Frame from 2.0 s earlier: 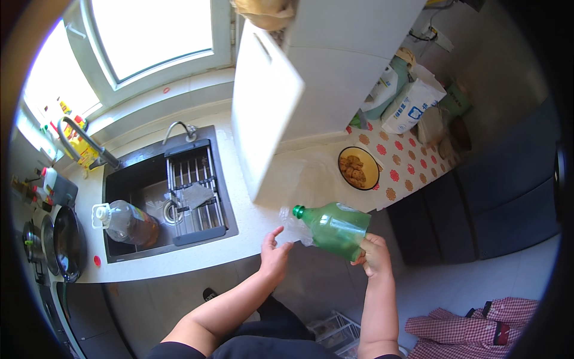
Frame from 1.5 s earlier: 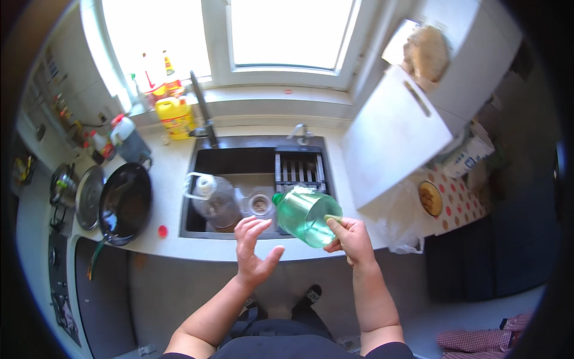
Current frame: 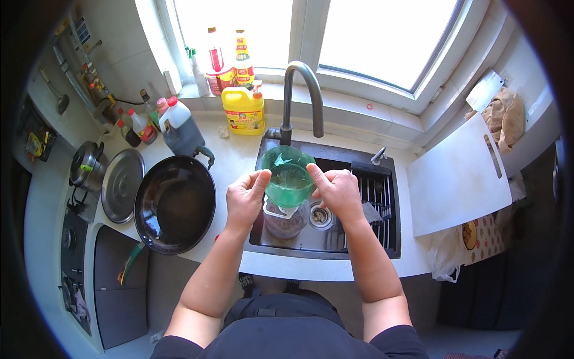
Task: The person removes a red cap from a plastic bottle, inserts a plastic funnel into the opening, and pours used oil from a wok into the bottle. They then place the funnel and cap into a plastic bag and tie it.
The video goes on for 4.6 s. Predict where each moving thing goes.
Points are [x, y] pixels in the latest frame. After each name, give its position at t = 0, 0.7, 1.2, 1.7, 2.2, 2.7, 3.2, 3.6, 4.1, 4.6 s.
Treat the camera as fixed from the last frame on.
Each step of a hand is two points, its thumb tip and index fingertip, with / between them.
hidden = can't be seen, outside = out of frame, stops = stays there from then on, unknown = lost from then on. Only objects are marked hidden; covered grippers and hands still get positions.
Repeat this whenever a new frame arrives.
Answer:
black wok with green handle: [175, 205] [175, 205] [175, 205] [175, 205] [184, 205] [182, 208] [172, 193] [166, 162] [161, 161] [170, 159]
left hand: [268, 174]/[268, 174] [277, 178]/[274, 177] [271, 181]/[256, 173] [167, 235]/[171, 242] [143, 260]/[145, 266] [160, 279]/[160, 278] [138, 278]/[138, 280] [130, 287]/[136, 288] [151, 310]/[156, 311] [163, 322]/[167, 322]
right hand: [310, 166]/[319, 193] [313, 172]/[321, 197] [332, 172]/[335, 180] [203, 259]/[203, 258] [140, 251]/[142, 264] [145, 257]/[152, 267] [124, 255]/[131, 265] [112, 255]/[123, 267] [123, 277]/[136, 292] [131, 291]/[147, 310]

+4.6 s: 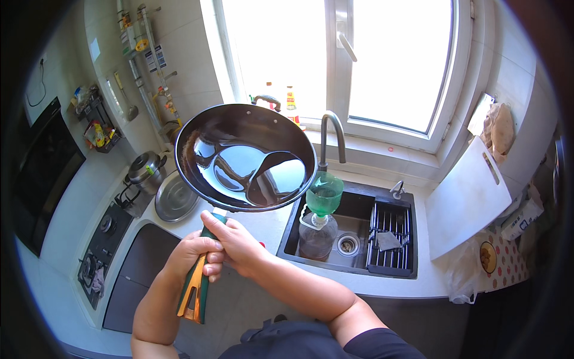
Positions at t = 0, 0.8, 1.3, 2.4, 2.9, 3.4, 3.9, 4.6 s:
black wok with green handle: [246, 158] [253, 153] [251, 154] [252, 148] [253, 147] [257, 148] [248, 167] [230, 213]
left hand: [216, 242]/[218, 245] [240, 240]/[241, 243] [245, 241]/[245, 241] [246, 238]/[245, 235] [244, 236]/[245, 233] [249, 238]/[248, 235] [239, 259]/[244, 254] [234, 282]/[235, 279]
right hand: [206, 211]/[206, 235] [228, 207]/[226, 230] [231, 208]/[223, 224] [232, 203]/[221, 220] [251, 200]/[236, 234] [275, 223]/[279, 240] [273, 243]/[265, 251] [229, 269]/[227, 277]

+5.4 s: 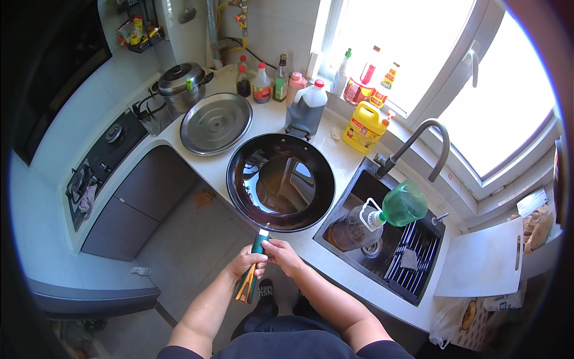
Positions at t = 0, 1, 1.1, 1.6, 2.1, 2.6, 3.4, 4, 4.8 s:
black wok with green handle: [281, 182] [278, 183] [279, 183] [278, 184] [287, 154] [353, 144] [385, 138] [384, 144] [387, 130]
left hand: [266, 258]/[266, 253] [260, 226]/[254, 238] [261, 225]/[255, 237] [255, 225]/[252, 240] [238, 190]/[227, 209] [299, 182]/[277, 200] [341, 177]/[321, 194] [339, 201]/[321, 205] [349, 190]/[329, 192]
right hand: [263, 241]/[258, 248] [326, 168]/[328, 167] [326, 169]/[328, 168] [331, 162]/[331, 162] [349, 149]/[353, 147] [405, 145]/[406, 141] [421, 142]/[420, 140] [421, 147]/[416, 141] [419, 138]/[414, 129]

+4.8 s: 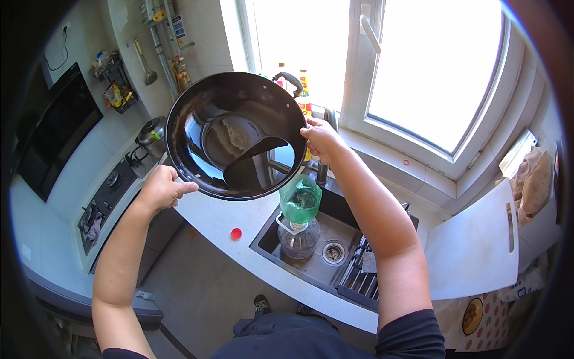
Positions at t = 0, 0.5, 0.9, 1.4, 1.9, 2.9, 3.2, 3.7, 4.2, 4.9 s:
black wok with green handle: [236, 136] [239, 133] [242, 130] [243, 129] [242, 129] [243, 125] [243, 124] [244, 122] stops
left hand: [196, 188]/[183, 191] [199, 186]/[183, 188] [200, 184]/[178, 186] [200, 184]/[182, 185] [200, 185]/[180, 185] [198, 186]/[180, 176] [197, 184]/[177, 178] stops
right hand: [300, 131]/[298, 124] [302, 131]/[299, 123] [303, 131]/[304, 121] [304, 133]/[312, 121] [305, 133]/[313, 120] [307, 132]/[315, 118] [307, 132]/[316, 118] [308, 132]/[316, 117] [309, 130]/[316, 116] [312, 128]/[319, 114]

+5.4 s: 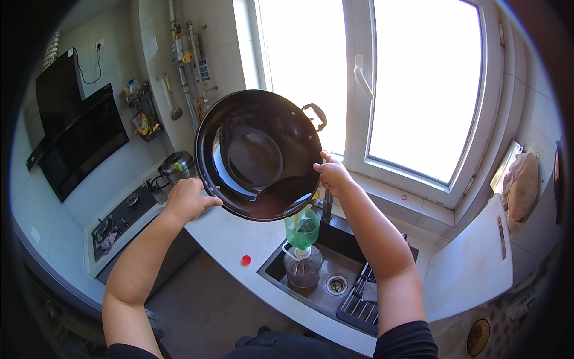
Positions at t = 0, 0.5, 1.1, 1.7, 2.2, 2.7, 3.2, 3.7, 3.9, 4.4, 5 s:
black wok with green handle: [259, 155] [259, 153] [260, 152] [260, 151] [259, 151] [260, 151] [262, 151] [266, 148] [267, 148] [270, 147] [275, 146]
right hand: [313, 165]/[322, 153] [315, 164]/[323, 151] [315, 165]/[323, 151] [314, 165]/[317, 154] [313, 165]/[315, 155] [314, 167]/[316, 156] [316, 167]/[318, 157] [319, 168]/[320, 158] [320, 169]/[321, 158] [323, 170]/[324, 159] [326, 174]/[327, 164]

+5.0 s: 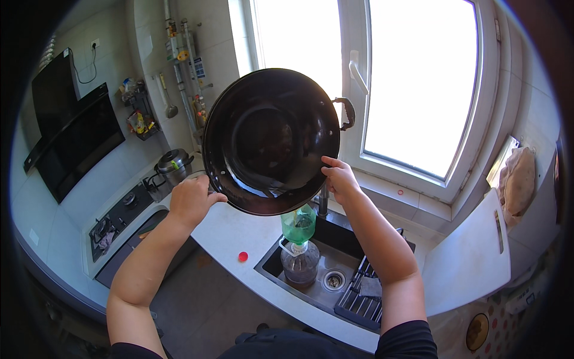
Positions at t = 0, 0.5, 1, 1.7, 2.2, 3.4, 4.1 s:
black wok with green handle: [271, 142] [275, 143] [277, 144] [283, 145] [286, 145] stops
right hand: [322, 169]/[323, 159] [327, 175]/[324, 165] [328, 178]/[324, 168] [332, 181]/[331, 171] stops

